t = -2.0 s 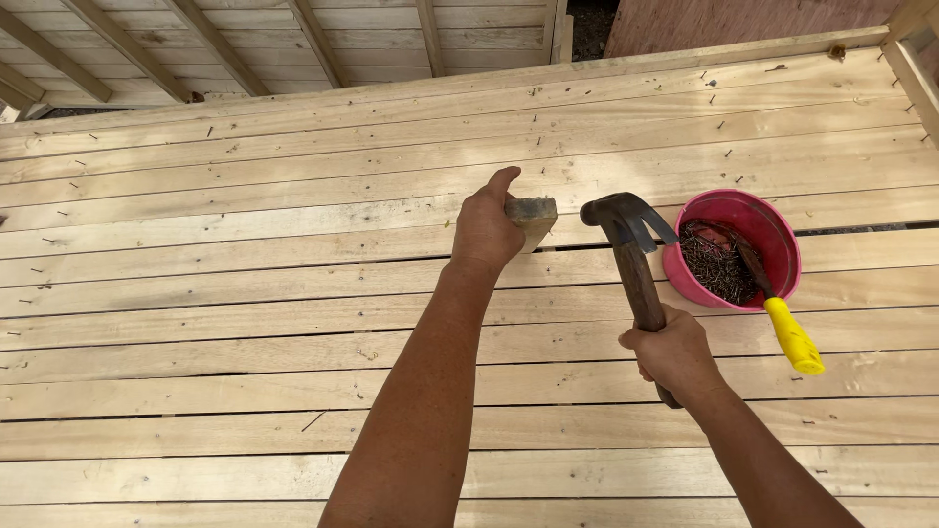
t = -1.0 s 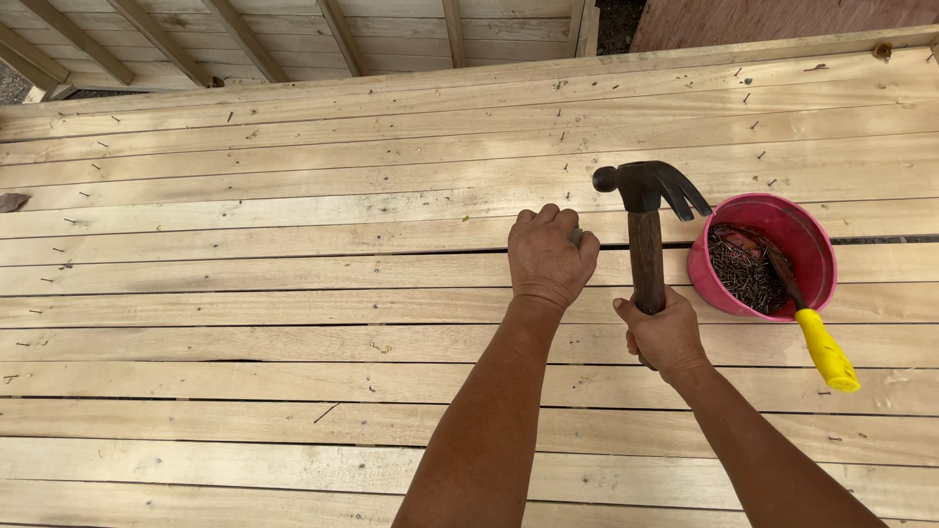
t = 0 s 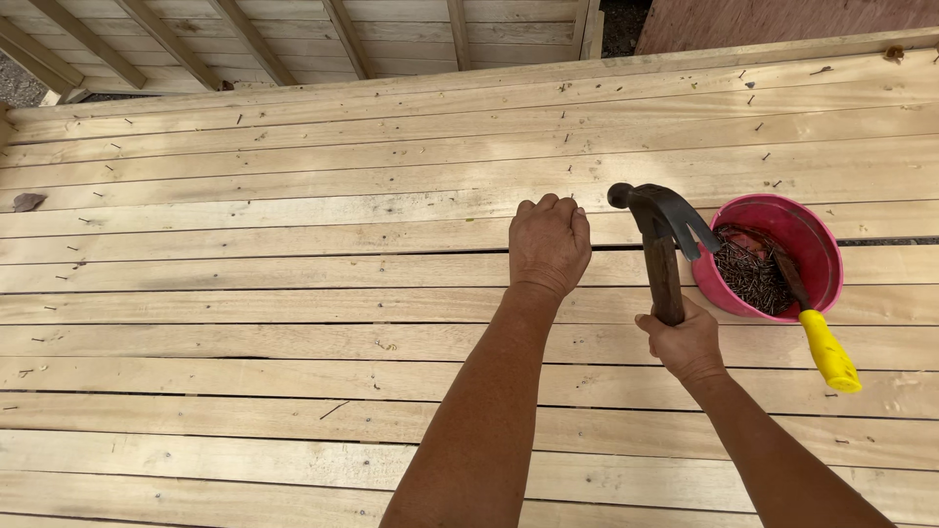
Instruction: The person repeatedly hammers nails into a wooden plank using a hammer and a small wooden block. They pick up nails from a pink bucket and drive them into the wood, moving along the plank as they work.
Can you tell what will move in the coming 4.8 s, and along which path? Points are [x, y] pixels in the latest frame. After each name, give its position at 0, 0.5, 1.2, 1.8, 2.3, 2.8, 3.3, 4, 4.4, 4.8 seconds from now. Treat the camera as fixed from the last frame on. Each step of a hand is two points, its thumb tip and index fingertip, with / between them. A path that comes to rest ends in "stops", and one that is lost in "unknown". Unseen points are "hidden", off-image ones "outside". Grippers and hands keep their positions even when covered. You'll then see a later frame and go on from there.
claw hammer with wooden handle: [660, 255] [639, 263] [617, 346] [630, 330] [632, 332] [636, 334] [623, 322] [611, 318] stops
small wooden wedge block: hidden hidden hidden [563, 227] [564, 237] [527, 230] [543, 231] [533, 195] [519, 206] [543, 245]
left hand: [578, 208]/[573, 224] [580, 207]/[574, 219] [579, 205]/[571, 219] [555, 239]/[555, 217] [562, 257]/[558, 231] [537, 249]/[529, 225] [550, 248]/[548, 222] [532, 207]/[523, 182] [517, 224]/[509, 201] [534, 281]/[548, 262]
right hand: [634, 323]/[645, 325] [623, 326]/[634, 326] [640, 390]/[640, 374] [641, 387]/[641, 382] [645, 392]/[645, 384] [648, 395]/[647, 389] [635, 380]/[635, 371] [625, 376]/[628, 369] [624, 378]/[624, 370] [606, 374]/[615, 370]

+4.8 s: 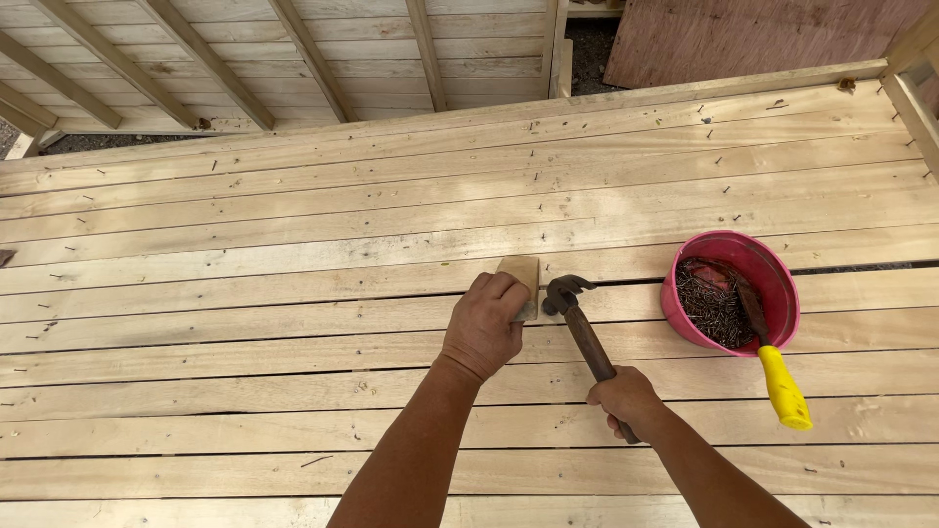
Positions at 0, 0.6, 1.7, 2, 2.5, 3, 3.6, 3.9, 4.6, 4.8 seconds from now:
claw hammer with wooden handle: [587, 342] [603, 342] [634, 340] [616, 353] [600, 322] [613, 318] [604, 308] [592, 239] [560, 253] [576, 248]
small wooden wedge block: [519, 280] [512, 245] [535, 211] [537, 217] [556, 227] [519, 245] [514, 256] [514, 241] [500, 233] [513, 234]
left hand: [513, 315]/[525, 297] [510, 263]/[499, 241] [528, 225]/[524, 199] [536, 214]/[534, 187] [553, 236]/[553, 207] [497, 257]/[524, 238] [492, 273]/[500, 252] [514, 256]/[499, 210] [517, 252]/[485, 185] [522, 250]/[491, 183]
right hand: [590, 399]/[599, 394] [608, 395]/[620, 394] [635, 391]/[642, 388] [609, 396]/[623, 395] [590, 367]/[599, 368] [623, 368]/[630, 369] [598, 353]/[613, 355] [589, 300]/[607, 299] [568, 310]/[585, 304] [580, 307]/[599, 309]

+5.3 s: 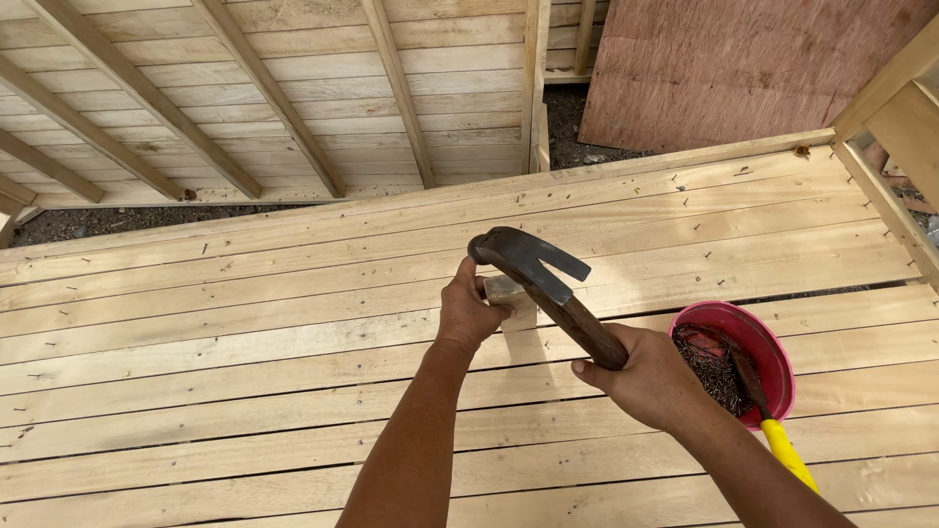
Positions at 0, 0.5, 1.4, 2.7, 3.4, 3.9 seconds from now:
claw hammer with wooden handle: [568, 311] [568, 298] [648, 329] [567, 301] [580, 279] [563, 301]
left hand: [516, 314]/[489, 256] [516, 310]/[494, 255] [516, 314]/[509, 281] [514, 316]/[507, 287] stops
right hand: [573, 370]/[587, 356] [573, 364]/[589, 357] [600, 348]/[611, 360] [584, 371]/[597, 345] [578, 349]/[595, 321] [578, 362]/[591, 349]

